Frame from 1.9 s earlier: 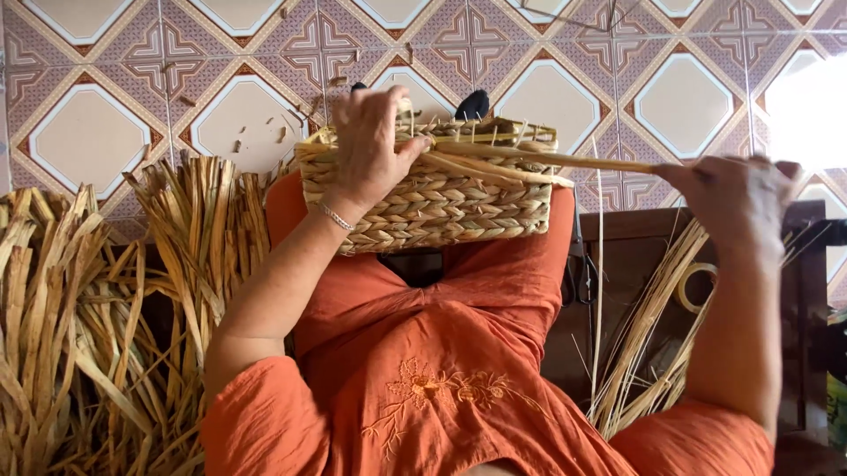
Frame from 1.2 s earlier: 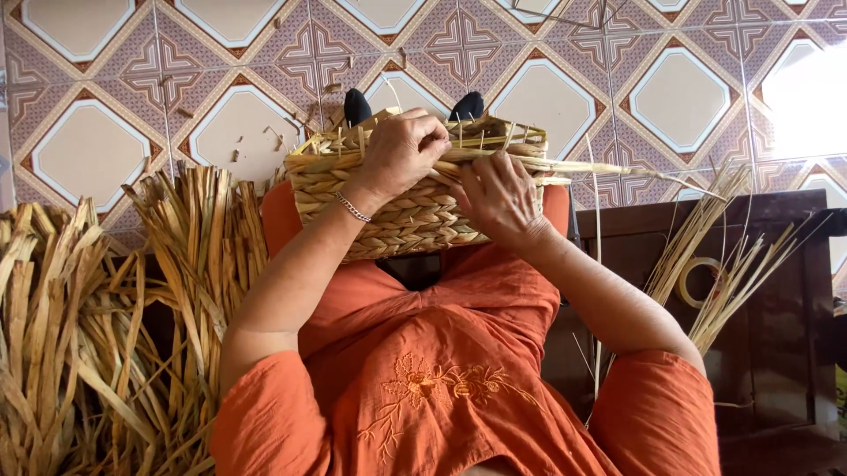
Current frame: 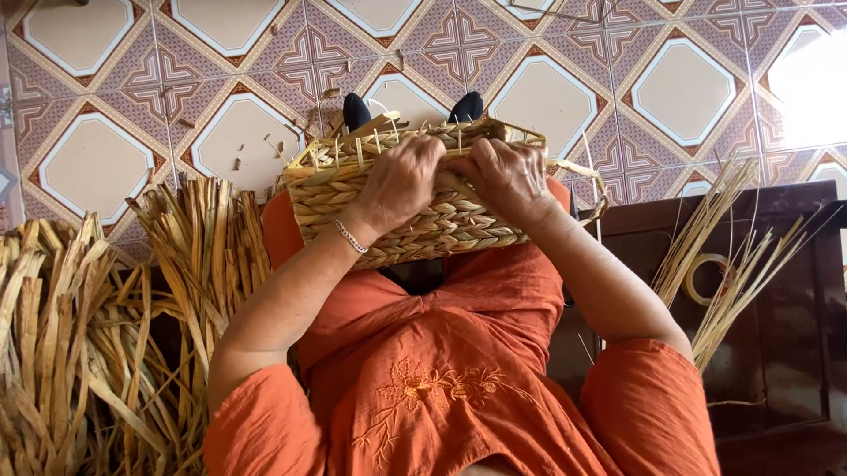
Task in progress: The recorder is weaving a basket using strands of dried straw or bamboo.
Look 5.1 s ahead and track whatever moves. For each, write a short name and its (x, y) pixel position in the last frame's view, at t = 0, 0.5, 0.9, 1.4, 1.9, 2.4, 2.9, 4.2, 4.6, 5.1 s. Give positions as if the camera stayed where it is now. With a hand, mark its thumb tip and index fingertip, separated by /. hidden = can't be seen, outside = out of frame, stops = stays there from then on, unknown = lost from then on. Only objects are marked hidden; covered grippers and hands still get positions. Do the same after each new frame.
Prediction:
long dried straw strand: (553, 164) (571, 170) (490, 166) (578, 165) (494, 164) (569, 185) (494, 160) (507, 146) (500, 154) (516, 155)
left hand: (430, 151)/(436, 151) (438, 136)/(450, 130) (456, 183)/(461, 169) (446, 159)/(447, 161) (452, 137)/(452, 141) (464, 179)/(482, 146) (478, 156)/(470, 154) (496, 164)/(477, 158) (481, 152)/(483, 149) (484, 128)/(488, 124)
right hand: (443, 175)/(482, 168) (471, 200)/(492, 182) (494, 137)/(500, 142) (476, 148)/(510, 144) (500, 160)/(513, 158) (488, 158)/(500, 157) (488, 145)/(511, 144) (512, 134)/(522, 135) (501, 149)/(529, 147) (521, 166)/(534, 157)

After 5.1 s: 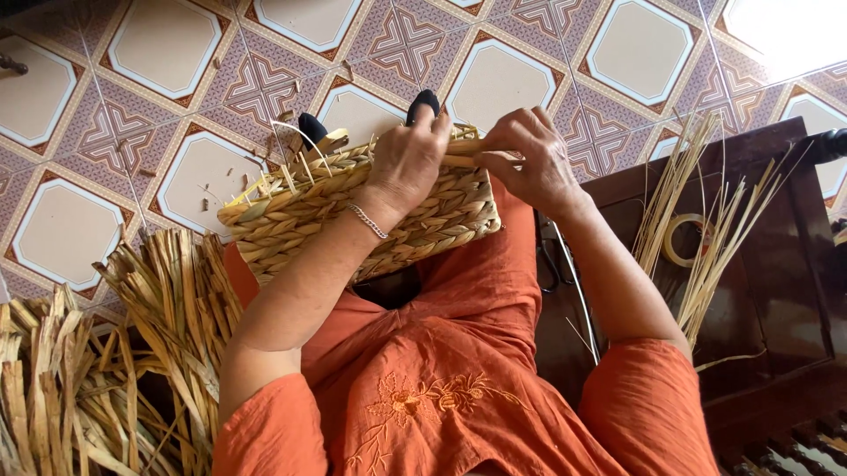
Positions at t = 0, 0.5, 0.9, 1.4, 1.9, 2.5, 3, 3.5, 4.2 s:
woven straw basket: (363, 213) (363, 213) (357, 214) (356, 215) (357, 213) (353, 223) stops
long dried straw strand: (470, 148) (465, 145) (494, 173) (476, 168) (546, 165) (455, 132) (469, 122) (472, 179) (472, 180)
left hand: (435, 126)/(439, 121) (443, 162)/(466, 129) (456, 141)/(457, 122) (446, 143)/(441, 143) (449, 145)/(446, 139) (450, 158)/(452, 149) (445, 155)/(457, 150) (459, 152)/(461, 153) (476, 140)/(477, 134)
right hand: (473, 160)/(485, 148) (473, 142)/(479, 138) (475, 134)/(479, 127) (475, 151)/(488, 147) (637, 171)/(645, 181) (470, 163)/(459, 151) (466, 178)/(460, 163) (490, 154)/(484, 151) (481, 135)/(478, 146)

